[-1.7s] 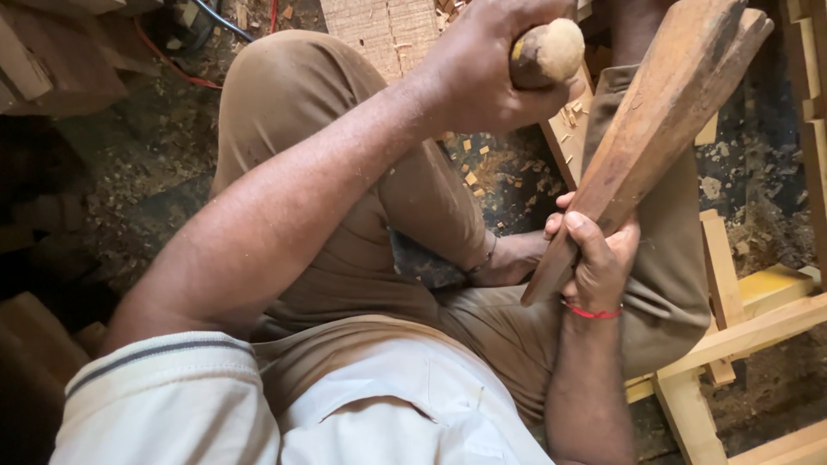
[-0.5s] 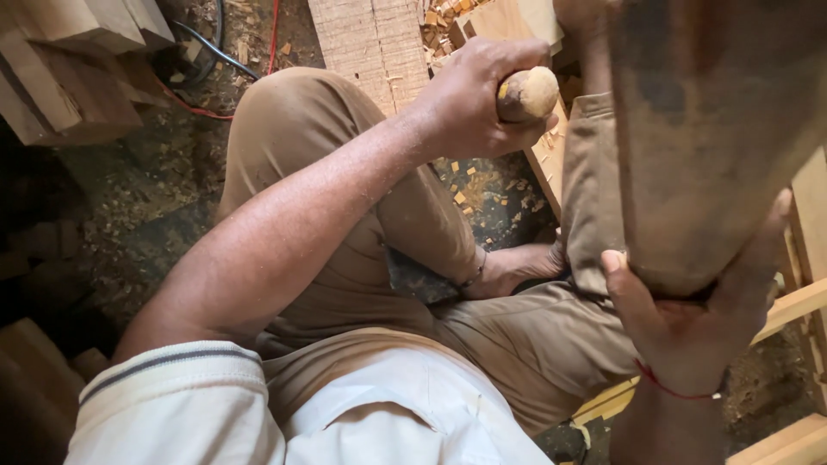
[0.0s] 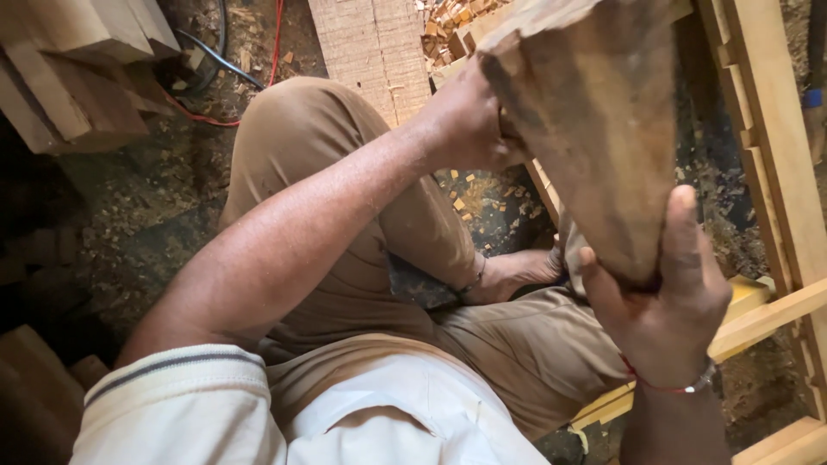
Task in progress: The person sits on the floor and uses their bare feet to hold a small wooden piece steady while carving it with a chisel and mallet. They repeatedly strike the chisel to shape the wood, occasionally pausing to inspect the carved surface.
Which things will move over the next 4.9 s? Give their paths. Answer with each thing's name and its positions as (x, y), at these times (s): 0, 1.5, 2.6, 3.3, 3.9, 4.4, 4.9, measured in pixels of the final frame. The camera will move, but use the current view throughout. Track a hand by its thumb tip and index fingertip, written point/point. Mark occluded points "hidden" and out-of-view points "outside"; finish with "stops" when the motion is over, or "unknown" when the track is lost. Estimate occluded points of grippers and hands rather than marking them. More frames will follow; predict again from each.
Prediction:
wooden-handled chisel: (509, 124) (512, 111) (502, 112) (415, 56) (369, 75) (413, 53) (529, 71)
flat wooden mallet: (601, 136) outside (685, 101) (720, 152) (645, 181) (615, 186) (624, 180)
left hand: (533, 148)/(541, 96) (533, 136)/(531, 83) (513, 140)/(522, 85) (462, 120)/(464, 100) (432, 122)/(423, 108) (492, 92)/(471, 65) (576, 108)/(541, 78)
right hand: (592, 252)/(691, 202) (609, 213)/(699, 139) (624, 245)/(763, 179) (605, 250)/(699, 199) (570, 253)/(645, 198) (550, 256)/(604, 207) (555, 252)/(595, 211)

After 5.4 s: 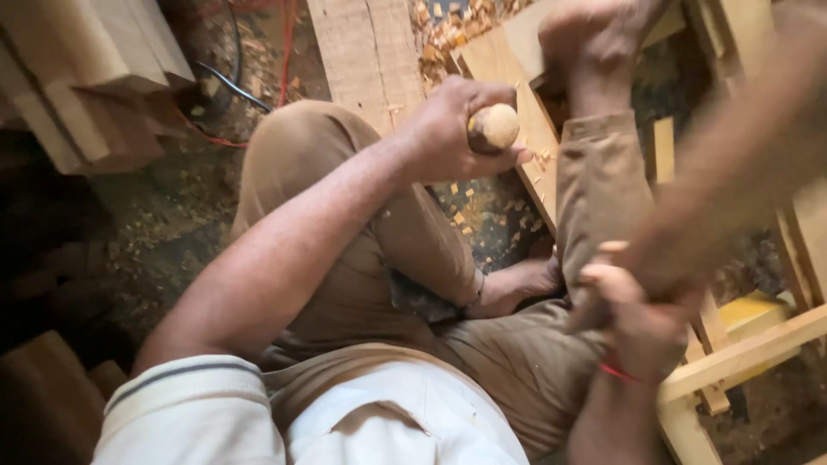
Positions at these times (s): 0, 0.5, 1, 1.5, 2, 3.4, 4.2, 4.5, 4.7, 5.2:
wooden-handled chisel: (490, 129) (481, 124) (488, 130) (486, 127) (482, 73) (602, 55) (546, 111) (547, 111) (559, 47) (484, 131)
flat wooden mallet: (717, 187) (557, 118) (551, 122) (560, 132) (632, 183) (677, 187) (651, 152) (720, 202) (725, 300) (773, 345)
left hand: (529, 154)/(501, 129) (516, 150)/(513, 91) (518, 151)/(516, 105) (516, 153)/(520, 111) (528, 92)/(509, 74) (611, 78)/(623, 21) (594, 135)/(592, 93) (584, 133)/(584, 95) (592, 76)/(592, 31) (519, 145)/(488, 133)
right hand: (585, 259)/(659, 207) (578, 231)/(649, 149) (572, 228)/(647, 154) (569, 243)/(635, 168) (560, 272)/(613, 216) (604, 283)/(662, 236) (607, 263)/(690, 195) (650, 276)/(711, 235) (707, 311)/(709, 293) (763, 353)/(776, 316)

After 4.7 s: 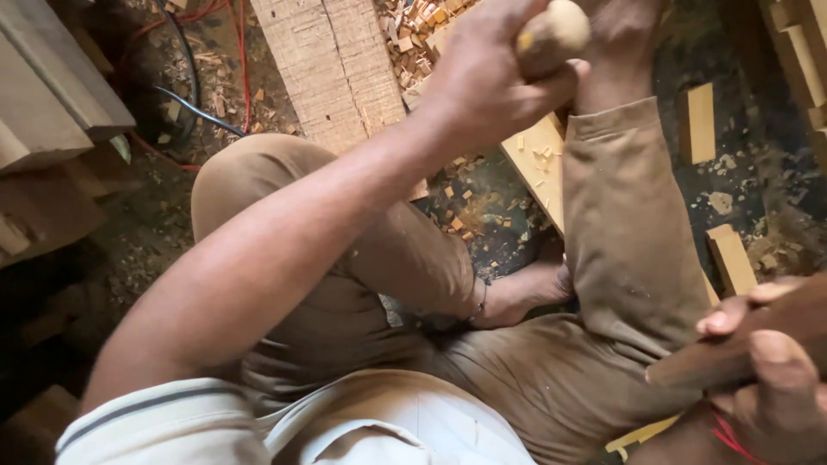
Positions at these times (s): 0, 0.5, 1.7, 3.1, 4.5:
wooden-handled chisel: (536, 46) (455, 160) (437, 174) (395, 91) (728, 197)
flat wooden mallet: (769, 338) (822, 399) (530, 176) (503, 315) (503, 315)
small wooden strip: (416, 190) (416, 190) (416, 190) (416, 190) (586, 201)
left hand: (582, 77)/(576, 21) (497, 173)/(460, 162) (482, 175)/(462, 130) (444, 69)/(403, 67) (595, 166)/(597, 76)
right hand: (746, 349)/(750, 321) (814, 428)/outside (556, 317)/(637, 245) (523, 343)/(548, 282) (603, 291)/(629, 263)

